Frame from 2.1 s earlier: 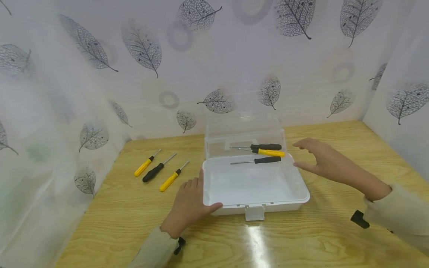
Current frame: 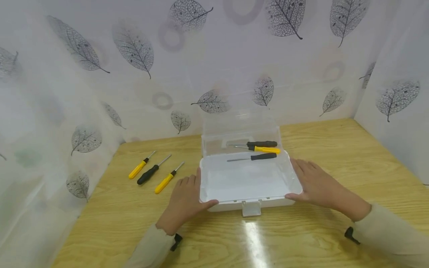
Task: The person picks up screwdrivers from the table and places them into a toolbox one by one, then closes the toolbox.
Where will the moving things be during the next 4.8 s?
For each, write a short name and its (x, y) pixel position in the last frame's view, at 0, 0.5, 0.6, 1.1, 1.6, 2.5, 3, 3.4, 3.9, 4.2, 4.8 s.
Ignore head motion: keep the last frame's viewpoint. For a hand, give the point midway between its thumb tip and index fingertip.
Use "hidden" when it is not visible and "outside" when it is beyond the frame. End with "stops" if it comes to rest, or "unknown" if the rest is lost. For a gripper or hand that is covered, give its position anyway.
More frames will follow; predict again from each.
yellow-handled screwdriver: (170, 178) (170, 178) (170, 178) (170, 178) (170, 178) (173, 175) (173, 174) (172, 175) (173, 169) (177, 162) (187, 153)
left hand: (208, 185) (196, 181) (193, 179) (181, 174) (169, 175) (164, 185) (162, 187) (162, 187) (163, 181) (165, 175) (173, 165)

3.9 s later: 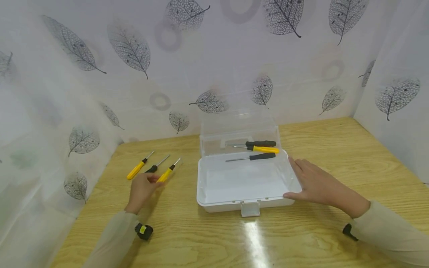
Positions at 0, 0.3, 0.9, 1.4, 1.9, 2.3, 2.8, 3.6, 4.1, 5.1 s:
yellow-handled screwdriver: (168, 172) (172, 165) (180, 157) (190, 153) (203, 149) (212, 146) (227, 146) (240, 151) (242, 152) (243, 153)
left hand: (161, 181) (163, 176) (171, 165) (181, 160) (193, 155) (201, 151) (216, 150) (228, 153) (231, 154) (231, 156)

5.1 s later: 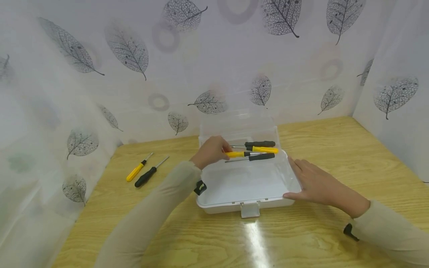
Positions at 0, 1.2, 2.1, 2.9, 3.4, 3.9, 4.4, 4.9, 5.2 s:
left hand: (231, 156) (225, 148) (201, 150) (177, 153) (159, 156) (148, 164) (145, 172) (146, 175) (146, 176)

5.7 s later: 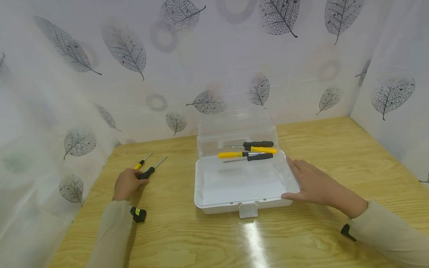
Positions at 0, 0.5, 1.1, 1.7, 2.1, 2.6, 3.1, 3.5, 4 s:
black-handled screwdriver: (149, 171) (149, 172) (150, 165) (161, 157) (167, 154) (171, 151) (177, 149) (185, 149) (197, 148)
left hand: (145, 179) (145, 179) (146, 173) (157, 165) (162, 162) (166, 158) (172, 156) (179, 156) (191, 154)

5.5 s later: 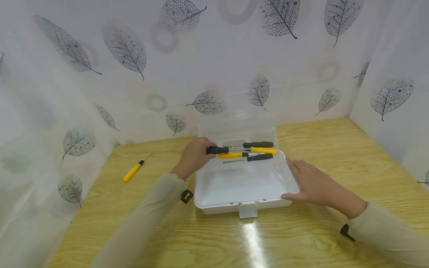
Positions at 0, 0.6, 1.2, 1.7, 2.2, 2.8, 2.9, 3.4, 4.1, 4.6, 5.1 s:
left hand: (216, 153) (217, 154) (217, 155) (215, 153) (211, 147) (191, 144) (187, 144) (164, 143) (146, 148) (137, 157) (137, 163)

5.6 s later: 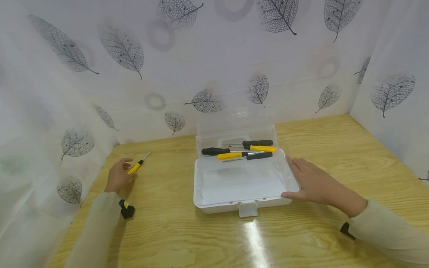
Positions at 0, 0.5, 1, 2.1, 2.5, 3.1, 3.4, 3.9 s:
yellow-handled screwdriver: (137, 167) (136, 167) (137, 167) (136, 166) (136, 165) (138, 164) (141, 162) (150, 157)
left hand: (133, 167) (133, 170) (133, 172) (130, 172) (130, 172) (132, 170) (135, 169) (144, 163)

